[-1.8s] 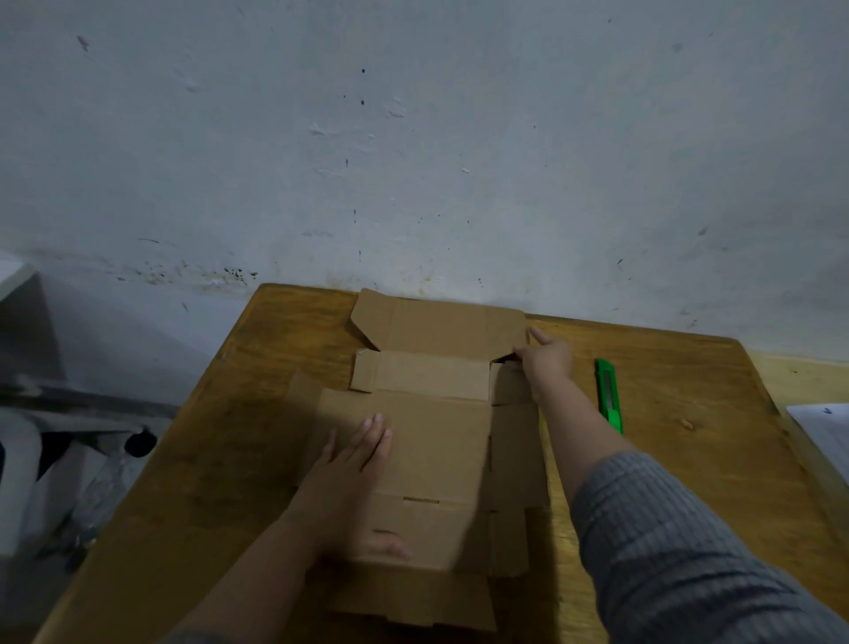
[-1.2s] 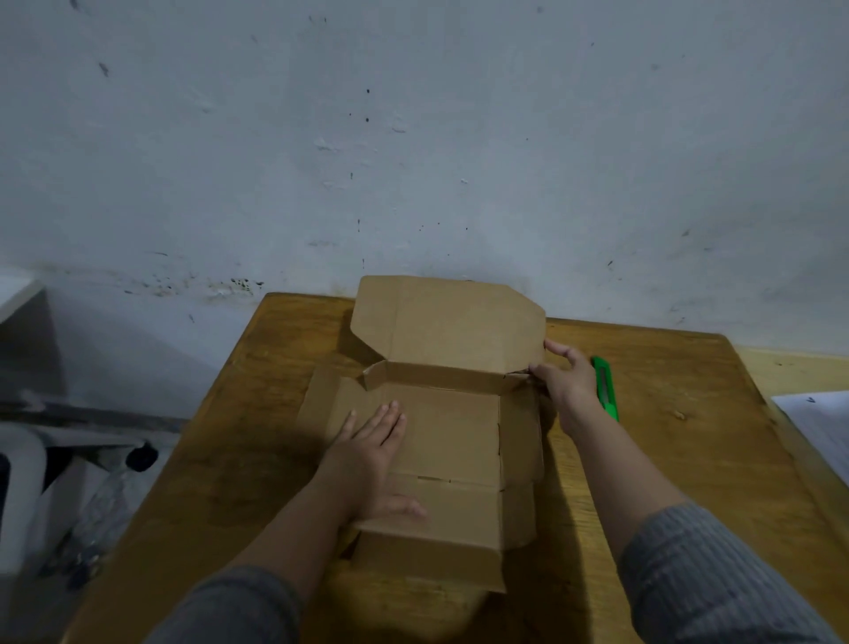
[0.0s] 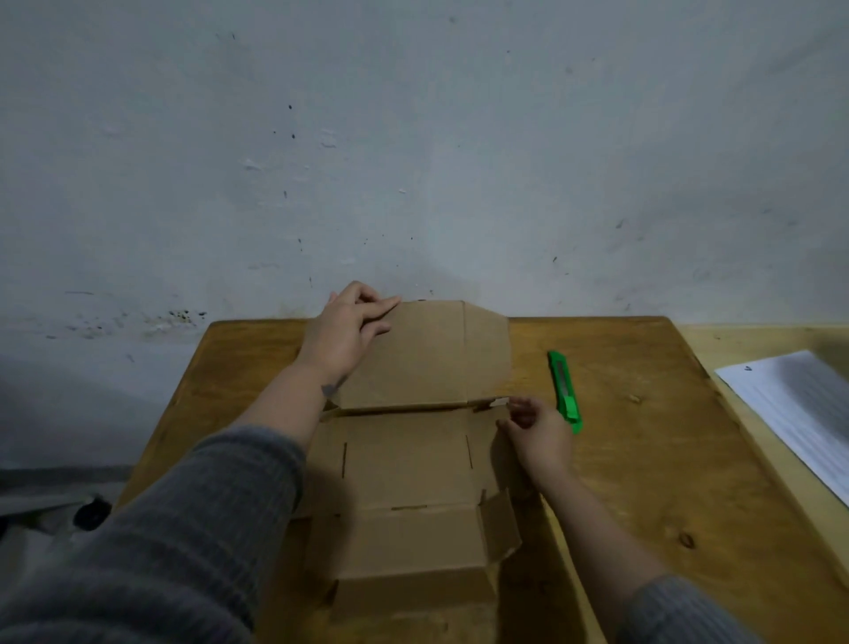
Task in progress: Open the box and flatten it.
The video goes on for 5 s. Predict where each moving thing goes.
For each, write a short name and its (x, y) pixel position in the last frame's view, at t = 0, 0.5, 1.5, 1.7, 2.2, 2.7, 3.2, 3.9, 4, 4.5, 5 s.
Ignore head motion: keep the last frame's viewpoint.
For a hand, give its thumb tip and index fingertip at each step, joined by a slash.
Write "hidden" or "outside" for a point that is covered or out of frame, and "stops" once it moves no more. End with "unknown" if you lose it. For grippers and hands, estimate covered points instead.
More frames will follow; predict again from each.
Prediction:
brown cardboard box: (409, 451) (400, 468) (391, 505) (395, 498) (403, 468) (406, 470) (405, 461) (406, 455) (406, 457) (395, 464) (383, 466)
left hand: (390, 320)/(399, 295) (389, 366)/(402, 342) (411, 505)/(413, 475) (409, 500)/(415, 459) (407, 473)/(413, 428) (409, 473)/(413, 430) (422, 472)/(412, 426) (422, 478)/(410, 427) (423, 476)/(410, 427) (422, 478)/(410, 428) (432, 485)/(415, 427)
right hand: (504, 419)/(511, 396) (487, 357)/(478, 344) (484, 544)/(477, 504) (491, 533)/(489, 482) (507, 471)/(489, 445) (504, 529)/(500, 505) (488, 486)/(486, 455) (524, 457)/(527, 432) (523, 458)/(523, 430) (492, 470)/(475, 437) (462, 492)/(441, 442)

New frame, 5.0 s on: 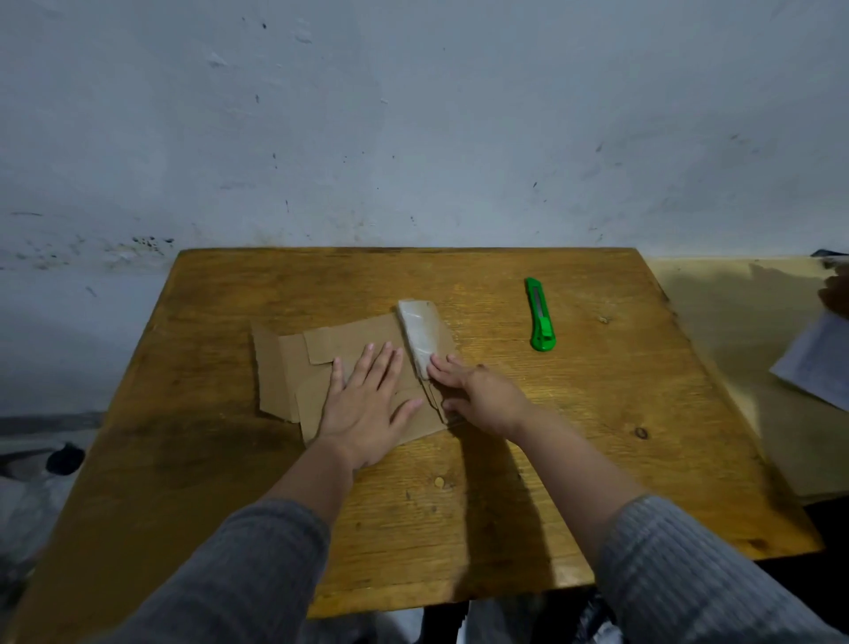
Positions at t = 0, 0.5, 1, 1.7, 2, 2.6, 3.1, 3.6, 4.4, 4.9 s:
brown cardboard box: (371, 380) (374, 375) (370, 379) (370, 382) (368, 385) (394, 374) (403, 373) stops
left hand: (420, 393)/(401, 343) (442, 406)/(415, 343) (433, 403)/(397, 341) (298, 408)/(215, 378) (287, 391)/(274, 370) (362, 359)/(352, 337) (425, 377)/(378, 337) (410, 372)/(385, 338) (390, 365)/(384, 326) (390, 361)/(361, 321)
right hand: (446, 402)/(426, 359) (439, 392)/(427, 361) (406, 343)/(407, 313) (396, 354)/(407, 319) (396, 355)/(408, 319) (408, 350)/(408, 318) (425, 324)/(417, 313) (418, 349)/(416, 314) (420, 356)/(413, 321) (423, 351)/(425, 317)

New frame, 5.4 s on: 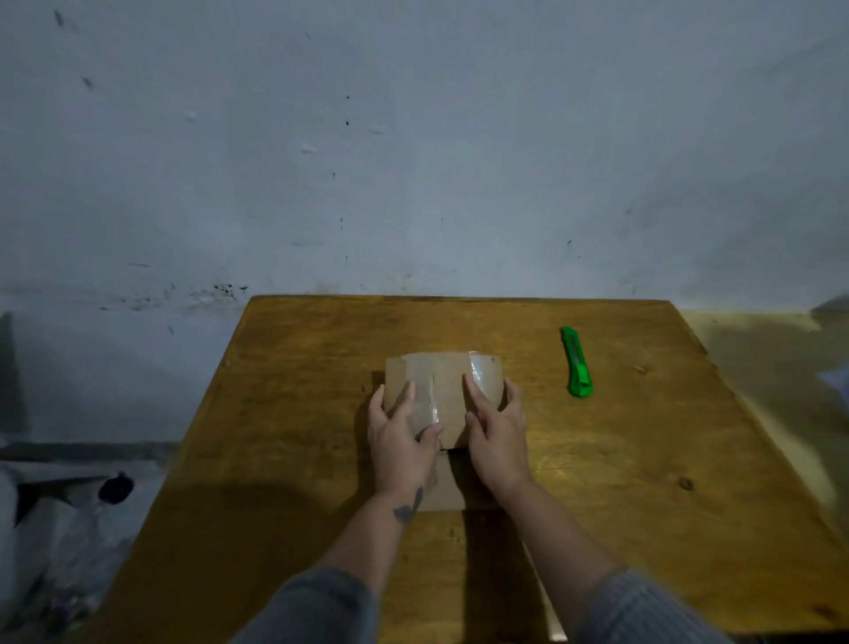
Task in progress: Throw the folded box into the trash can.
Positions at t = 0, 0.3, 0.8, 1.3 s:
brown cardboard box: (446, 428) (532, 470) outside outside
left hand: (436, 424)/(408, 379) (523, 464)/(496, 403) outside/(810, 602) outside
right hand: (472, 414)/(466, 372) (571, 462)/(567, 408) outside outside

